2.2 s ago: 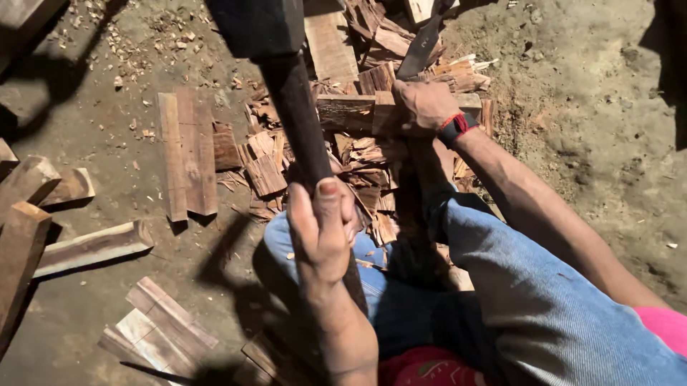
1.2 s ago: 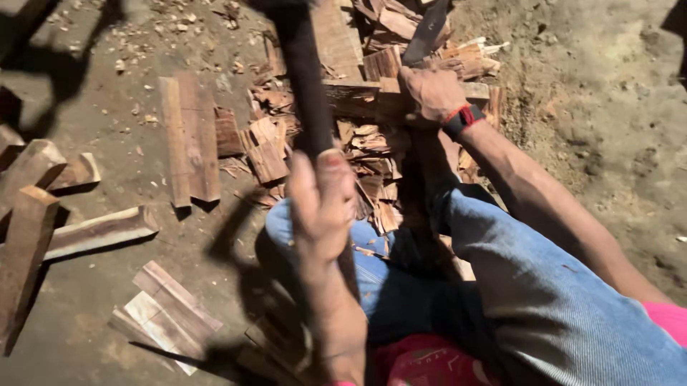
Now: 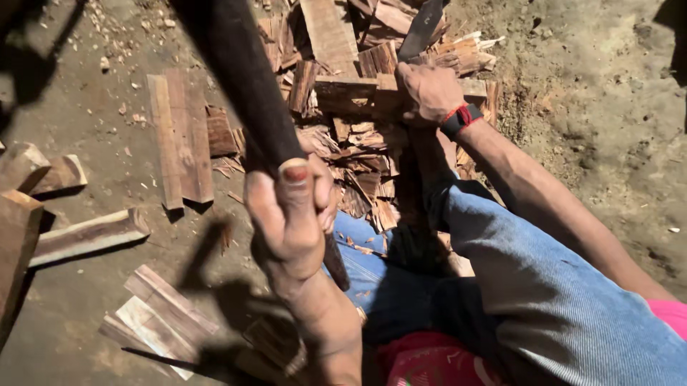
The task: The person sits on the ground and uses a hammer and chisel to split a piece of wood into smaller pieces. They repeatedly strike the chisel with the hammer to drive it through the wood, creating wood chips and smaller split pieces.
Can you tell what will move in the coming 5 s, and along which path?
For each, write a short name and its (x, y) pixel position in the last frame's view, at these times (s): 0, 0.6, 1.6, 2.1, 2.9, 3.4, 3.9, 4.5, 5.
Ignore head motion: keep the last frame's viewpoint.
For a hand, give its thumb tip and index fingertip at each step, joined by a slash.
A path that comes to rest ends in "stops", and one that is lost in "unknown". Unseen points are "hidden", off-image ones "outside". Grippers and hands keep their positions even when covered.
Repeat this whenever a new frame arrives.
adze-like hammer with dark handle: (263, 113) (218, 122) (306, 114) (317, 135) (327, 173) (333, 172) (300, 126) (315, 130) (301, 112)
notched wooden block: (397, 98) (399, 97) (398, 97) (398, 96) (409, 92) (426, 96) (426, 99) stops
left hand: (295, 182)/(313, 167) (279, 192)/(297, 175) (319, 172)/(328, 178) (330, 173)/(334, 175) (335, 189)/(345, 197) (339, 189)/(350, 188) (317, 173)/(323, 159) (327, 178)/(331, 172) (325, 183)/(329, 167)
right hand: (408, 87)/(404, 73) (411, 81)/(401, 67) (401, 100)/(403, 72) (404, 90)/(405, 75) (400, 106)/(413, 68) (423, 99)/(415, 59) (419, 96)/(415, 70) (418, 97)/(414, 70) (420, 99)/(416, 76)

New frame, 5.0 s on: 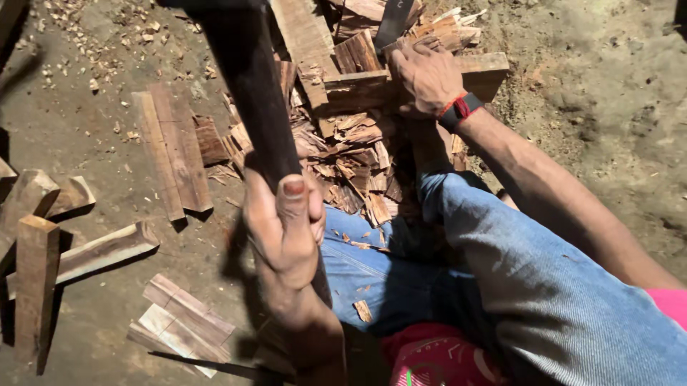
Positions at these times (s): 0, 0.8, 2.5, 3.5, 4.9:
adze-like hammer with dark handle: (263, 118) (322, 163) (329, 163) (290, 129) (337, 153)
left hand: (293, 189)/(302, 169) (328, 178)/(334, 181) (335, 177)/(342, 178) (307, 168)/(314, 167) (336, 160)/(341, 166)
right hand: (407, 82)/(400, 59) (435, 36)/outside unknown

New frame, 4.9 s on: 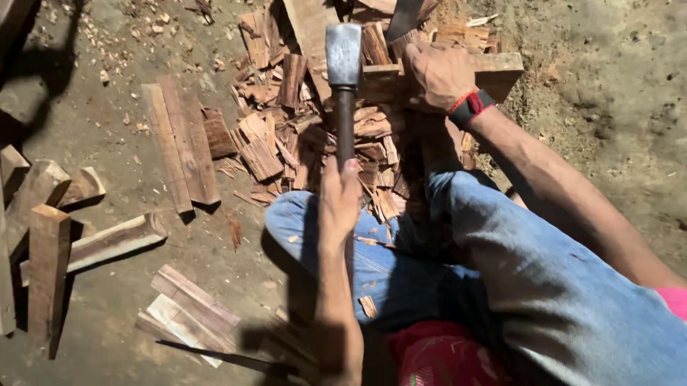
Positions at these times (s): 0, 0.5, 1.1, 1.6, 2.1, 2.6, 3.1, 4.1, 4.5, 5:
adze-like hammer with dark handle: (346, 145) (346, 144) (321, 162) (287, 137) (280, 124) (334, 133) (336, 134) (357, 150) (327, 163) (334, 160)
notched wooden block: (427, 81) (428, 82) (425, 75) (408, 81) (411, 79) (412, 79) (410, 82) (408, 86) (410, 78) (416, 51)
left hand: (344, 152)/(349, 158) (349, 160)/(351, 164) (330, 171)/(337, 172) (301, 172)/(316, 166) (298, 162)/(313, 159) (345, 158)/(351, 159) (345, 158)/(350, 161) (364, 155)/(362, 158) (337, 174)/(341, 184) (343, 175)/(346, 182)
right hand: (423, 69)/(418, 58) (412, 83)/(414, 54) (406, 89)/(412, 51) (400, 89)/(400, 49) (414, 76)/(405, 51) (407, 72)/(404, 56) (413, 67)/(400, 55) (410, 72)/(397, 56) (409, 77)/(388, 39) (409, 60)/(401, 47)

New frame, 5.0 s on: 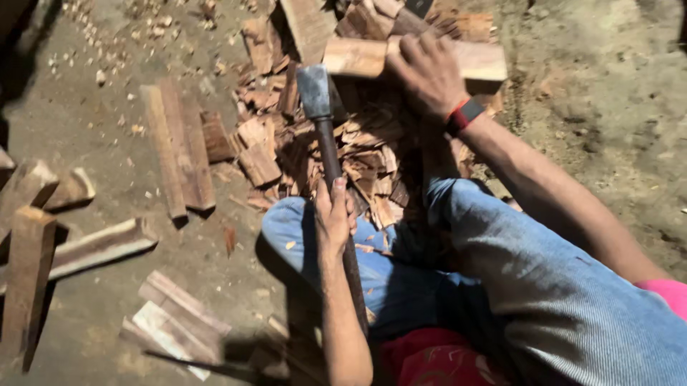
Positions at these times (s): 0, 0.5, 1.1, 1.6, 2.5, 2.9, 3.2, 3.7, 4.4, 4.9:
adze-like hammer with dark handle: (331, 166) (329, 164) (331, 165) (324, 146) (245, 117) (315, 124) (232, 106) (147, 115) (333, 135) (307, 128)
notched wooden block: (413, 61) (408, 85) (418, 91) stops
left hand: (340, 181)/(343, 189) (338, 179)/(345, 187) (337, 184)/(344, 190) (335, 174)/(337, 174) (295, 212)/(302, 188) (329, 161)/(332, 168) (310, 188)/(313, 186) (278, 188)/(287, 178) (337, 153)/(338, 169) (332, 179)/(331, 175)
right hand: (406, 71)/(399, 57) (412, 76)/(398, 38) (411, 81)/(394, 64) (412, 108)/(411, 70) (409, 99)/(409, 67) (405, 101)/(406, 67) (406, 112)/(410, 68) (408, 113)/(414, 72) (403, 110)/(408, 70) (408, 101)/(413, 71)

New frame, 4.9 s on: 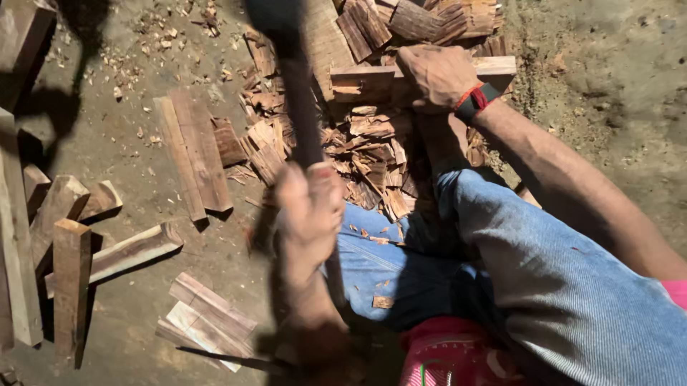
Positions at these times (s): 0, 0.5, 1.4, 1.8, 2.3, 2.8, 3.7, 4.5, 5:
adze-like hammer with dark handle: (305, 129) (240, 108) (272, 133) (326, 157) (325, 155) (349, 133) (151, 195) (354, 130) (347, 136)
left hand: (332, 178)/(333, 173) (331, 188)/(328, 186) (292, 171)/(301, 177) (336, 170)/(341, 174) (333, 169)/(337, 167) (357, 148)/(363, 153) (239, 224)/(288, 184) (355, 142)/(364, 155) (351, 161)/(355, 170)
right hand: (413, 89)/(416, 58) (411, 103)/(415, 59) (405, 96)/(395, 47) (409, 91)/(411, 49) (418, 70)/(404, 58) (415, 67)/(408, 55) (409, 102)/(413, 62) (408, 82)/(407, 59) (407, 105)/(412, 62)

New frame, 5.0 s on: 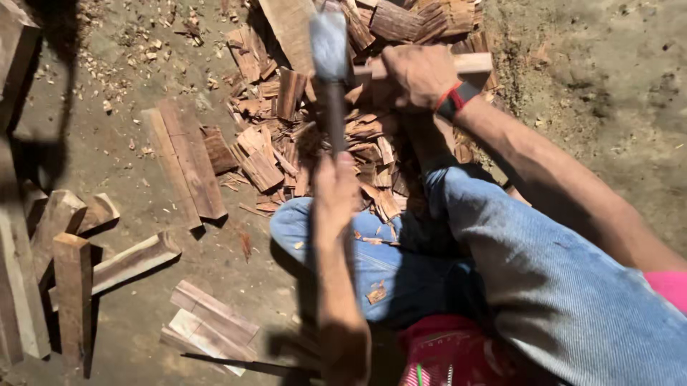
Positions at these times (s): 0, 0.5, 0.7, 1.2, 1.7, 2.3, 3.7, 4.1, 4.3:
adze-like hammer with dark handle: (337, 137) (300, 132) (338, 130) (359, 153) (269, 168) (290, 215) stops
notched wooden block: (400, 81) (403, 80) (401, 80) (400, 81) (398, 75) (421, 29) (426, 12) (438, 3) outside
left hand: (342, 162)/(347, 170) (329, 172)/(340, 169) (345, 147)/(358, 157) (365, 155)/(372, 167) (284, 195)/(283, 190) (350, 113)/(310, 91) (400, 117)/(384, 92) (403, 99)/(373, 82) (412, 78)/(366, 57)
right hand: (397, 103)/(400, 60) (401, 102)/(403, 59) (397, 97)/(400, 57) (404, 85)/(397, 53) (392, 95)/(396, 49) (411, 45)/(440, 13) (433, 46)/outside (428, 40)/outside (462, 24)/outside

